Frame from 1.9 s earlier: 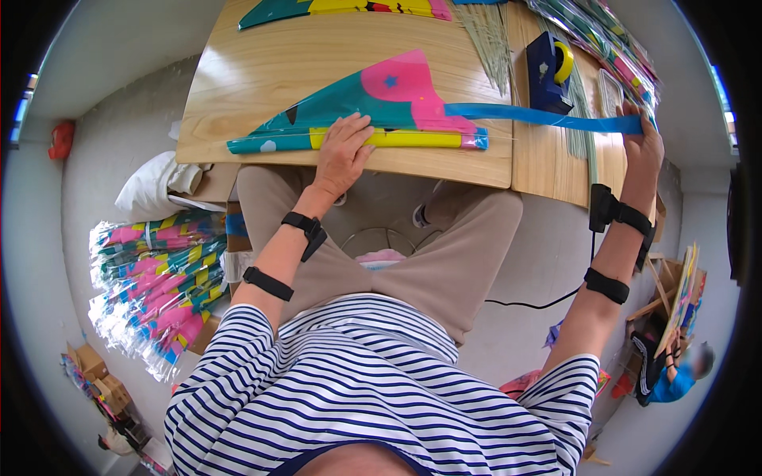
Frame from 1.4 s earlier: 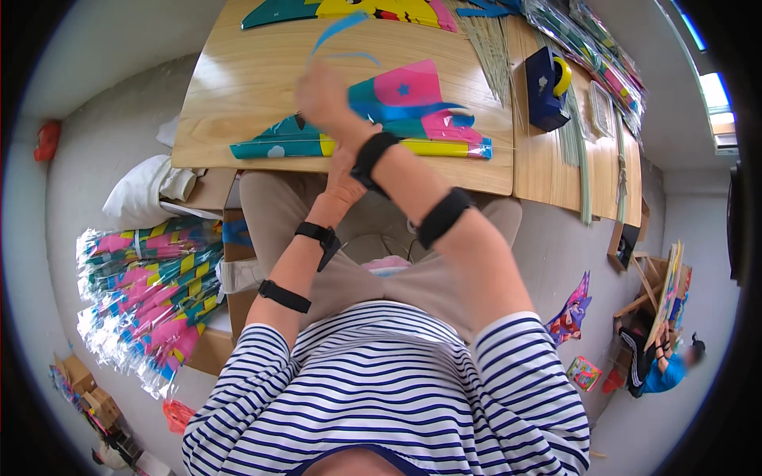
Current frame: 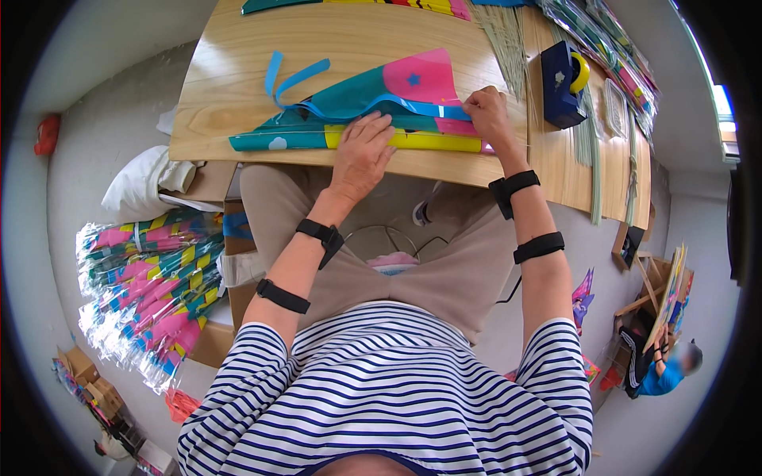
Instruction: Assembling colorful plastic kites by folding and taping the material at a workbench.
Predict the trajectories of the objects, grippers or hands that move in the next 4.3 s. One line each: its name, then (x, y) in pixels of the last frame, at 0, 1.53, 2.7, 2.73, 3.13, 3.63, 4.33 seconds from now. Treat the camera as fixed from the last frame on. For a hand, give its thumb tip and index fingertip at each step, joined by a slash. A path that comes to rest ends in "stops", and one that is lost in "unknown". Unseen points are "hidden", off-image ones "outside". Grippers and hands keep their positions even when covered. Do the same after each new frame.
left hand: (393, 148)/(394, 130) (388, 150)/(394, 132) (309, 101)/(293, 104) (301, 101)/(286, 105) (276, 115)/(268, 114) (276, 117)/(263, 115) (237, 119)/(225, 122)
right hand: (464, 107)/(466, 106) (404, 144)/(438, 106) (405, 145)/(427, 107) (405, 145)/(425, 107) unknown

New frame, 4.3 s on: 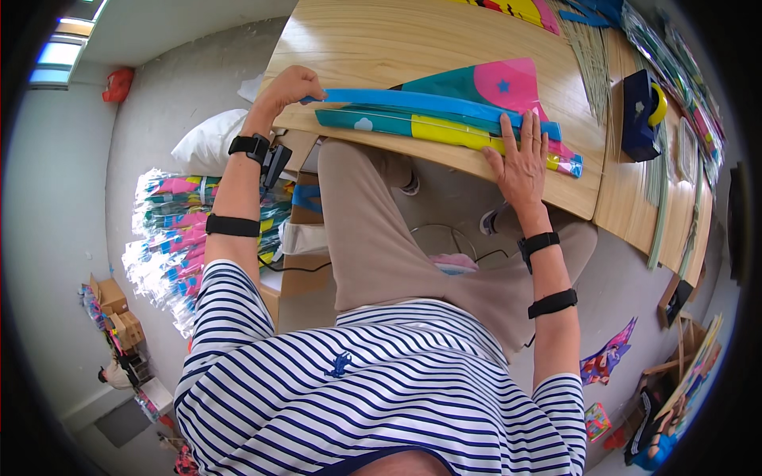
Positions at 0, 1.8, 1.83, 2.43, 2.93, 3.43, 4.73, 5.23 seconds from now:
teal, pink and yellow plastic kite with blue tail: (448, 114) (459, 116) (459, 116) (463, 115) (462, 116) (464, 116) (451, 114) (453, 114)
left hand: (324, 96)/(312, 97) (477, 99)/(466, 102) (477, 98)/(467, 101) (478, 113)/(477, 109) (480, 117)/(473, 110) unknown

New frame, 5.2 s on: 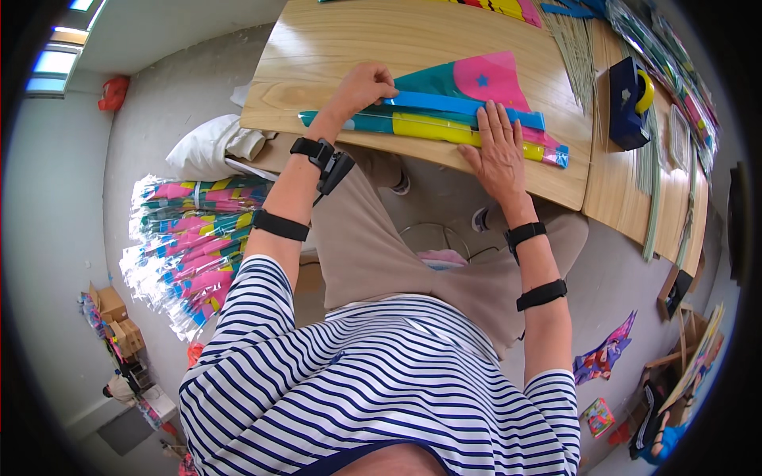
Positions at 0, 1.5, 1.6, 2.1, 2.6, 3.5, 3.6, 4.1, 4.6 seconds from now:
left hand: (396, 92)/(390, 92) (402, 121)/(399, 115) (401, 119)/(399, 113) (399, 100)/(394, 95) (405, 105)/(401, 93) (433, 139)/(440, 100) (435, 140)/(442, 100) (418, 141)/(423, 102) (327, 104)/(323, 103)
right hand: (461, 145)/(484, 108) (485, 134)/(488, 112) (489, 130)/(490, 116) (487, 111)/(494, 110) (484, 106)/(494, 109) (539, 116)/(549, 118) (541, 116)/(552, 110) (460, 144)/(476, 101) unknown

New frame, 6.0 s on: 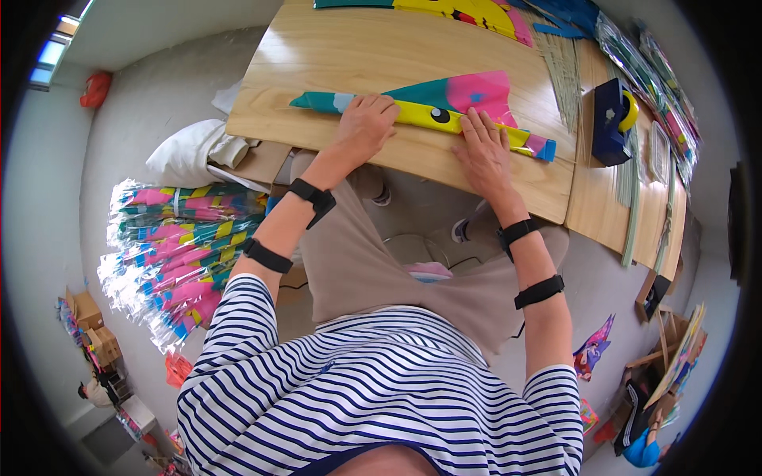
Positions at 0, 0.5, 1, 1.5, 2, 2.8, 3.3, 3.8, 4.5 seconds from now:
left hand: (390, 128)/(394, 108) (389, 108)/(385, 106) (442, 146)/(445, 116) (450, 167)/(449, 127) (450, 167)/(450, 126) (445, 151)/(454, 128) (460, 144)/(467, 136) stops
right hand: (457, 148)/(466, 116) (490, 134)/(496, 127) (489, 117)/(500, 118) (489, 122)/(506, 113) (489, 134)/(489, 132) (484, 150)/(481, 145) (496, 148)/(493, 145) (543, 163)/(547, 160) (535, 148)/(536, 147)

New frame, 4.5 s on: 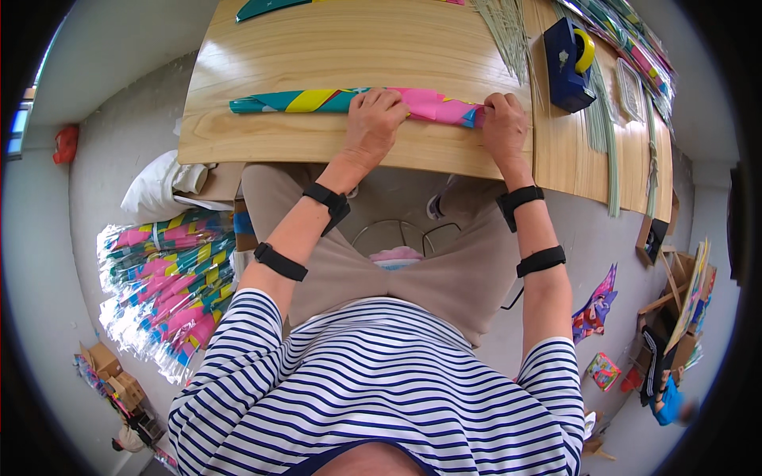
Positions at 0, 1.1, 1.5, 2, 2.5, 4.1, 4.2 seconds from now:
teal, pink and yellow plastic kite with blue tail: (367, 102) (360, 99) (346, 96) (310, 117) (343, 93) (291, 18) (301, 17)
left hand: (403, 116)/(406, 109) (394, 101)/(396, 95) (333, 124)/(323, 113) (317, 130)/(315, 115) (255, 206)/(244, 198) (201, 125)/(226, 135) (216, 134)/(243, 149)
right hand: (487, 109)/(487, 107) (426, 108)/(422, 97) (378, 128)/(377, 130) (338, 146)/(337, 139) (375, 134)/(373, 131) (308, 52)/(293, 39) (317, 49)/(302, 36)

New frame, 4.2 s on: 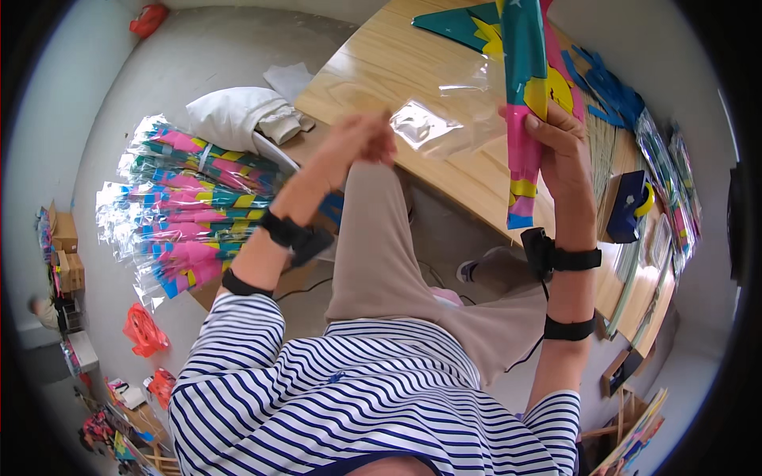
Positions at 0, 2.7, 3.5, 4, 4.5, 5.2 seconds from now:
teal, pink and yellow plastic kite with blue tail: (526, 86) (513, 315) (509, 314) (499, 309) (512, 273) (490, 220)
clear plastic sleeve: (446, 117) (493, 182) (495, 189) (509, 217) (517, 209) (492, 182)
left hand: (385, 110)/(390, 137) (495, 187)/(490, 182) (501, 186)/(495, 183) (502, 197)/(502, 197) (510, 249)/(509, 253) (503, 222)/(499, 218)
right hand: (526, 118)/(513, 96) (516, 383)/(510, 379) (510, 380)/(504, 377) (496, 372)/(492, 369) (507, 326)/(507, 316) (504, 314)/(516, 292)

